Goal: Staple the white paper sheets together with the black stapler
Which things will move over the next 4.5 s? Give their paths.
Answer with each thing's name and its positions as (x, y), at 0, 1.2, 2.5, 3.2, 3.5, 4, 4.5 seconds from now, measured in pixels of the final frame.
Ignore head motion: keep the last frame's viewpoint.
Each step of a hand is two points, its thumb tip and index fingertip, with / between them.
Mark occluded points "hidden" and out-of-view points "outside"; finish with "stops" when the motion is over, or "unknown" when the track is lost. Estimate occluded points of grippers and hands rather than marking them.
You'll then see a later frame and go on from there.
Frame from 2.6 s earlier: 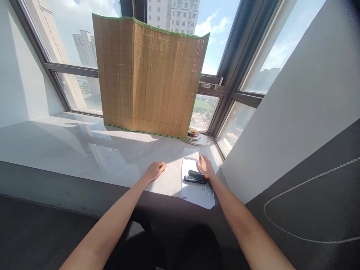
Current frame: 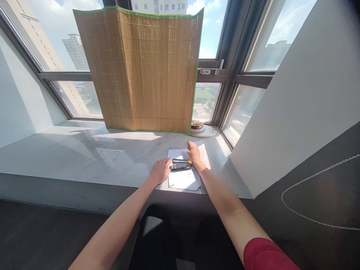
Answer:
black stapler with orange button: (182, 165) (185, 155) (187, 151) (187, 152) (186, 152) (189, 146) (188, 143)
white paper sheets with handwriting: (183, 170) (189, 161) stops
left hand: (168, 167)/(172, 163) (181, 149)/(185, 149) (173, 134)/(179, 139) (162, 136)/(169, 134) (164, 134)/(172, 134) (172, 135)/(179, 137) (175, 140)/(180, 140)
right hand: (189, 146)/(186, 146) (186, 158)/(188, 156) (194, 149)/(191, 149) (193, 150)/(193, 149) (199, 139)/(196, 139) (191, 149)/(190, 144) (192, 145)/(189, 145)

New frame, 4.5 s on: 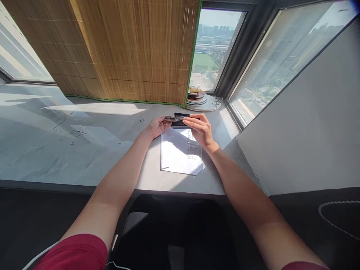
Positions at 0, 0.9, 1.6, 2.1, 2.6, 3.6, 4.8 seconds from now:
black stapler with orange button: (182, 120) (180, 138) (179, 137) (179, 137) (179, 137) (187, 123) (186, 124)
small strip of staples: hidden (174, 120) (178, 122) (206, 123) (208, 123) (212, 123) (212, 123)
left hand: (164, 116)/(171, 116) (175, 116)/(174, 116) (179, 121)/(176, 119) (155, 121)/(154, 118) (154, 121)/(156, 115) (163, 112)/(166, 112) (178, 127)/(177, 126)
right hand: (187, 123)/(182, 123) (182, 140)/(181, 134) (183, 129)/(178, 124) (211, 126)/(209, 124) (193, 121)/(191, 123) (190, 127)/(192, 125) (187, 125)/(188, 122)

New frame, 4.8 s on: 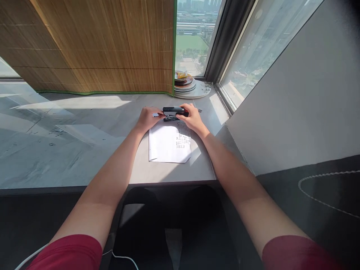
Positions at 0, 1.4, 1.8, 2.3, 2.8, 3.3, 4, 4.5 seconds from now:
black stapler with orange button: (174, 113) (186, 107) (183, 111) (178, 113) (189, 106) (187, 113) (182, 118) (183, 117)
white paper sheets with handwriting: (169, 138) (169, 138) (169, 138) (170, 138) (168, 123) (153, 120) (150, 126) (151, 126)
left hand: (166, 117)/(164, 117) (167, 114)/(166, 114) (168, 118)/(167, 110) (170, 119)/(168, 113) (148, 104)/(147, 105) (130, 100)/(130, 105) (142, 107)/(137, 95) (145, 108)/(149, 107)
right hand: (174, 114)/(176, 111) (188, 103)/(191, 103) (185, 107)/(188, 105) (180, 110)/(182, 108) (194, 100)/(195, 101) (190, 107)/(192, 108) (186, 112)/(186, 111) (186, 112)/(186, 111)

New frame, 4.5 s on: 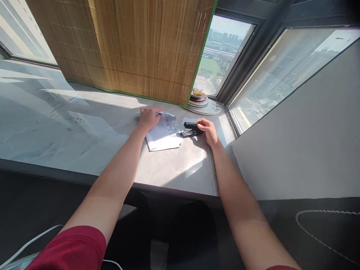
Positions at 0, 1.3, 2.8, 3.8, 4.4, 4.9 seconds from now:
white paper sheets with handwriting: (163, 131) (159, 129) (166, 126) stops
left hand: (160, 113)/(163, 113) (176, 129)/(178, 131) (177, 135)/(188, 135) (183, 138)/(187, 131) (185, 139)/(189, 124) (186, 139)/(189, 122)

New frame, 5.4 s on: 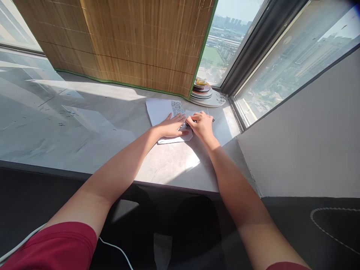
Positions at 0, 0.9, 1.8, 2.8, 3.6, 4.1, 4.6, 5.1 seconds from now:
right hand: (189, 117)/(193, 127) (191, 118)/(194, 126) (188, 115)/(190, 124) (189, 114)/(190, 124) (190, 117)/(192, 127) (188, 119)/(189, 128) (201, 113)/(199, 123) (202, 112)/(200, 122)

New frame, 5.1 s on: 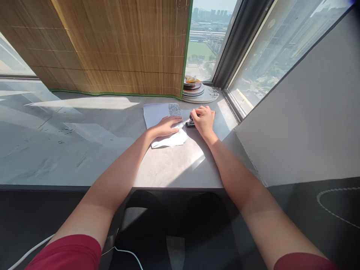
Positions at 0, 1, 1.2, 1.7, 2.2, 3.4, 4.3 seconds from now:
white paper sheets with handwriting: (164, 124) (169, 126) (168, 126) (166, 131) (169, 134) stops
left hand: (179, 131)/(186, 121) (186, 136)/(187, 131) (187, 135)/(187, 133) (178, 137)/(184, 124) (184, 128)/(183, 128) (187, 131)/(185, 132) (186, 131)/(185, 131)

